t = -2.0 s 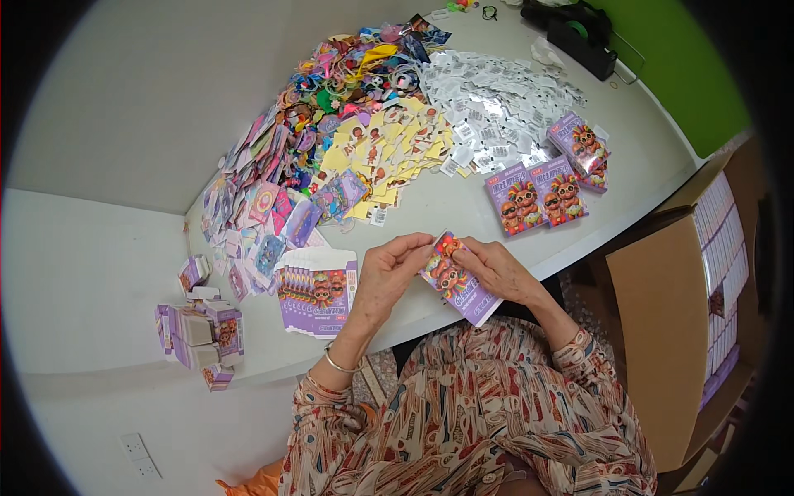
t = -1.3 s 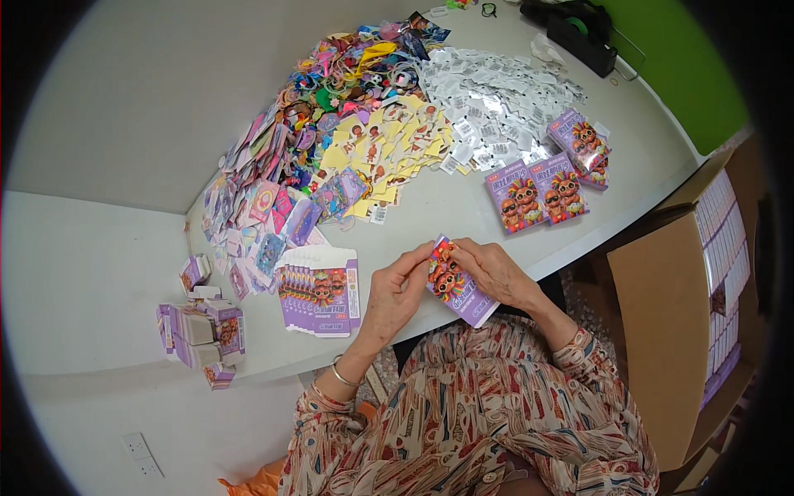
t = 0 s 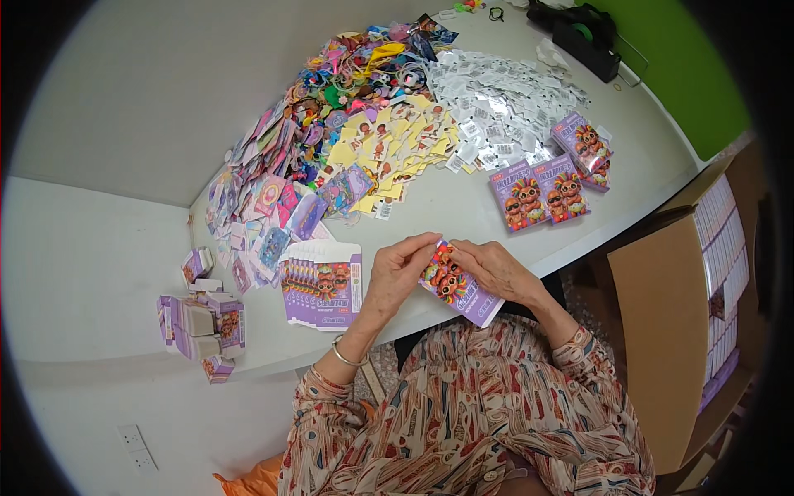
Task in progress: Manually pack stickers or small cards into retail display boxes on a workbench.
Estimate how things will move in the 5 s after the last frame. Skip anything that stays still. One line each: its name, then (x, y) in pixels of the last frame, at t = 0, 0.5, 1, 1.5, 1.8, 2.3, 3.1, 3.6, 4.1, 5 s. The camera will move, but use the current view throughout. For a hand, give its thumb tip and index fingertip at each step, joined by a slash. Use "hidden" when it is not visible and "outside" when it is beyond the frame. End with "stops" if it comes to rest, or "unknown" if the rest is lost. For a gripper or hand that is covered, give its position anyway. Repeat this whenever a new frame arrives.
purple cartoon retail box: (462, 285) (462, 286) (458, 282) (463, 285) (468, 286) (476, 255) (480, 254) (484, 253) (472, 262) (471, 250)
left hand: (432, 250)/(440, 237) (432, 258)/(440, 239) (421, 256)/(431, 240) (427, 273)/(433, 251) (432, 278)/(432, 255) (443, 253)/(448, 244) (386, 209)/(382, 206) (361, 213)/(366, 215) (444, 259)/(442, 255) (372, 207)/(363, 203)
right hand: (453, 255)/(454, 255) (454, 257)/(451, 253) (457, 253)/(450, 250) (457, 255)/(450, 250) (458, 254)/(452, 245) (456, 287)/(473, 216) (475, 290)/(498, 223) (483, 286)/(504, 222) (481, 292)/(486, 233) (480, 282)/(492, 223)

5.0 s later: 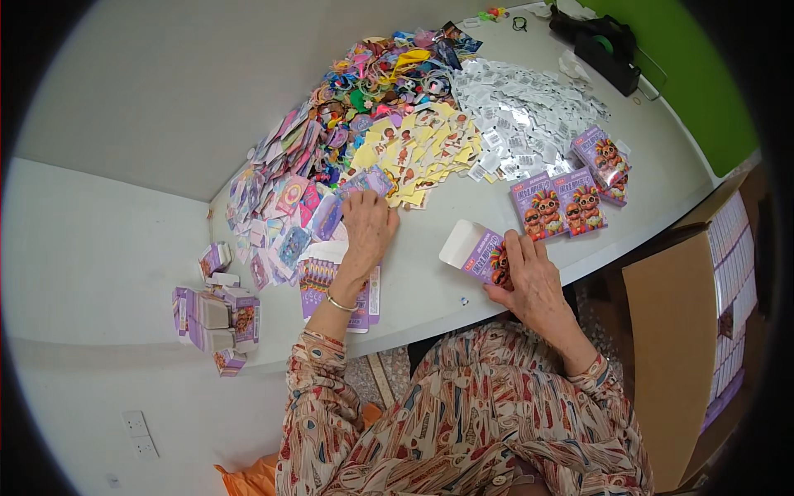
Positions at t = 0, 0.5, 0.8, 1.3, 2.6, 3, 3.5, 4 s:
purple cartoon retail box: (489, 259) (487, 258) (480, 258) (521, 255) (487, 249) stops
yellow cartoon sticker: hidden (396, 207) (456, 249) hidden hidden hidden hidden hidden
left hand: (393, 212)/(384, 208) (377, 201)/(380, 204) (446, 242)/(442, 234) (472, 180)/(467, 174) (365, 155)/(364, 155) (383, 108)/(376, 109) (359, 113)/(356, 110) (345, 129)/(339, 124)
right hand: (496, 291)/(511, 234) (492, 289)/(508, 235) (489, 292)/(505, 238) (509, 283)/(543, 227) (478, 273)/(505, 222) (479, 275)/(502, 226) (477, 282)/(499, 225) (480, 280)/(494, 226)

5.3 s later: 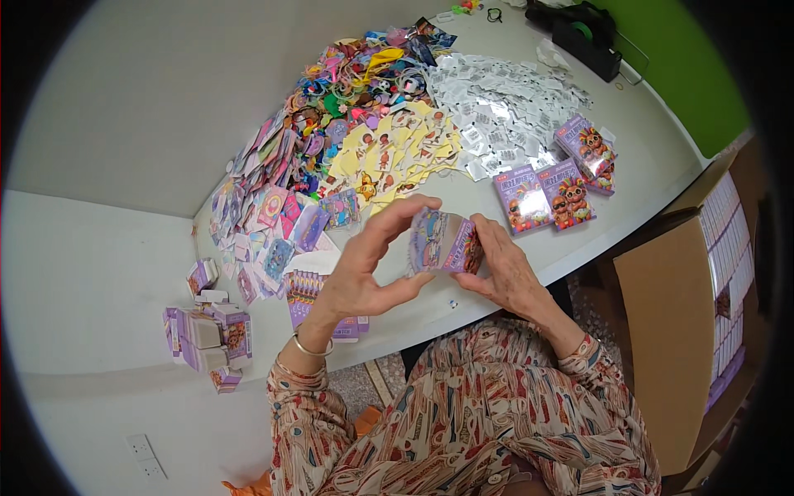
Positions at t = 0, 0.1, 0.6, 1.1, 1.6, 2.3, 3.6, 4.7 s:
left hand: (421, 280)/(418, 201) (420, 276)/(426, 208) (431, 280)/(434, 212) (444, 272)/(441, 229) (322, 143)/(314, 143) (320, 143)/(321, 143) (361, 115)/(356, 111) (395, 206)/(398, 196)
right hand: (460, 276)/(473, 214) (459, 276)/(472, 214) (462, 279)/(470, 220) (460, 275)/(472, 218) (458, 273)/(475, 222) (454, 275)/(475, 215) (448, 274)/(472, 218) (441, 267)/(467, 210)

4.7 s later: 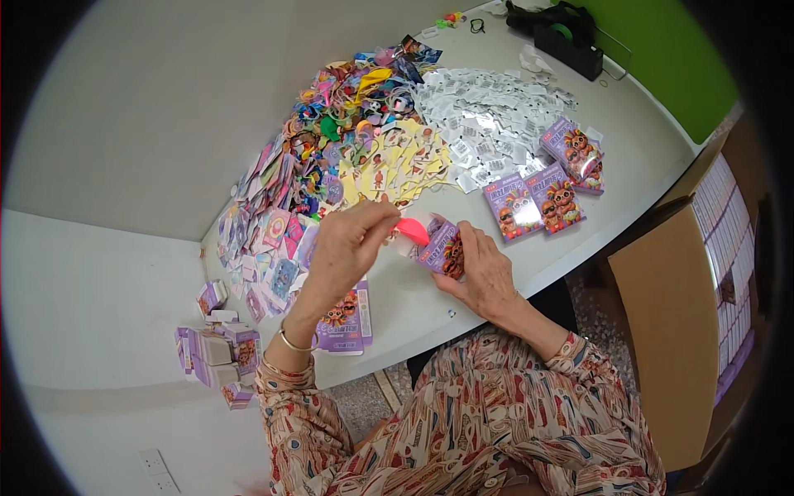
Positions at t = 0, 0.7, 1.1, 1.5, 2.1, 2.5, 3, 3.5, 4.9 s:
purple cartoon retail box: (445, 249) (450, 253) (453, 258) (456, 258) (452, 254) (453, 253) (451, 254) (455, 253) (554, 198)
bright pink balloon: (412, 231) (434, 251) (445, 256) hidden hidden hidden hidden hidden hidden
left hand: (390, 223)/(393, 213) (415, 267)/(413, 243) (436, 276)/(431, 252) (452, 277)/(449, 249) (450, 269)/(444, 246) (444, 264)/(439, 244) (436, 262)/(432, 243) (447, 282)/(448, 251) (515, 242)/(508, 173)
right hand: (439, 278)/(461, 222) (445, 282)/(466, 229) (450, 284)/(471, 227) (454, 288)/(457, 243) (454, 283)/(464, 230) (452, 285)/(463, 230) (450, 287)/(463, 229) (451, 287)/(469, 224) (557, 206)/(569, 193)

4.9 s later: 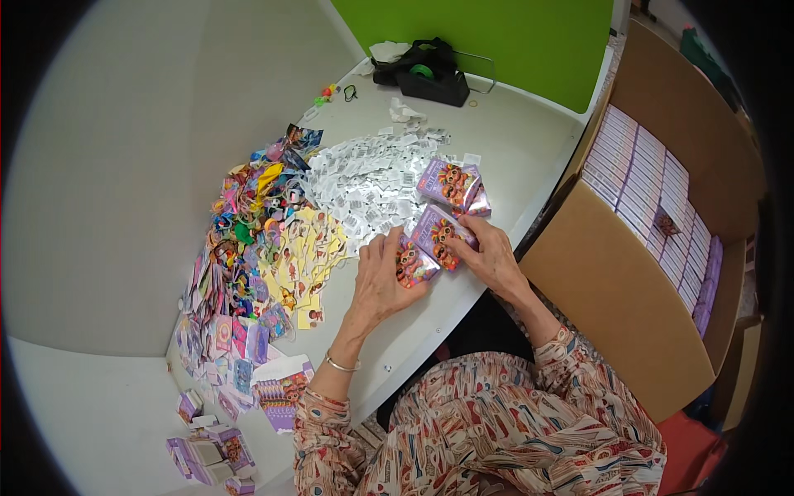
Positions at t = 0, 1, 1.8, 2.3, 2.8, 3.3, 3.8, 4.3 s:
purple cartoon retail box: (442, 236) hidden (413, 223) (423, 236) (470, 176) (495, 139) (484, 146) (484, 146)
purple cartoon retail box: (412, 262) (458, 171) (400, 233) (420, 254) (470, 192) (490, 151) (472, 163) (472, 163)
purple cartoon retail box: hidden hidden (424, 211) (425, 219) (467, 163) (497, 131) (494, 137) (494, 137)
purple cartoon retail box: (448, 184) hidden (433, 199) (427, 205) (466, 151) (500, 124) stops
purple cartoon retail box: (475, 203) (475, 203) (443, 189) (432, 193) (464, 140) (484, 135) (507, 129) (507, 129)
purple cartoon box blank: (294, 388) (294, 388) (294, 388) (294, 388) (294, 388) (294, 388) (300, 390) (317, 343)
left hand: (425, 285)/(398, 228) (470, 205)/(442, 139) (428, 244)/(382, 210) (438, 267)/(387, 229) (465, 228)/(422, 189) (310, 329)/(285, 310) (320, 403)/(296, 370) (319, 328)/(309, 335)
right hand: (451, 240)/(461, 222) (471, 143)/(482, 182) (426, 205)/(445, 176) (423, 242)/(438, 191) (462, 181)/(481, 124) (485, 141)/(504, 92) (428, 233)/(414, 187) (350, 371)/(349, 302)

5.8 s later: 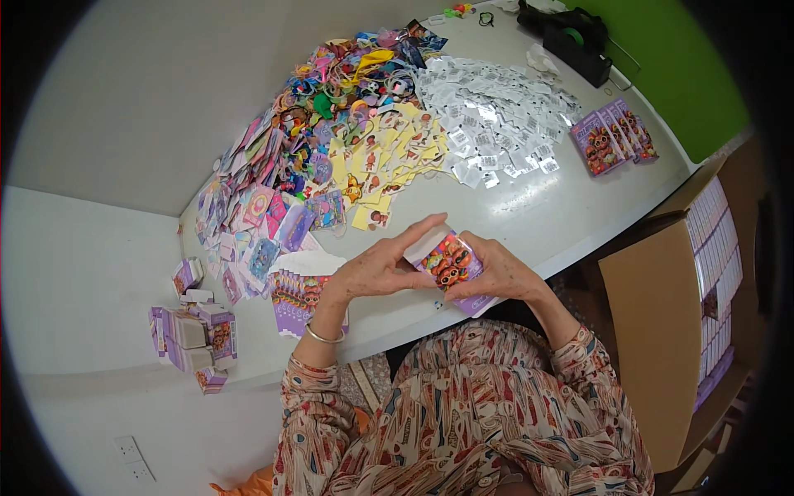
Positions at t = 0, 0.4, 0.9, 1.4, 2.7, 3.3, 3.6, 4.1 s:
left hand: (433, 280)/(441, 218) (441, 279)/(448, 225) (428, 244)/(435, 231) (426, 262)/(434, 240) (430, 247)/(435, 236) (427, 246)/(433, 242) (429, 247)/(435, 244) (426, 258)/(433, 246)

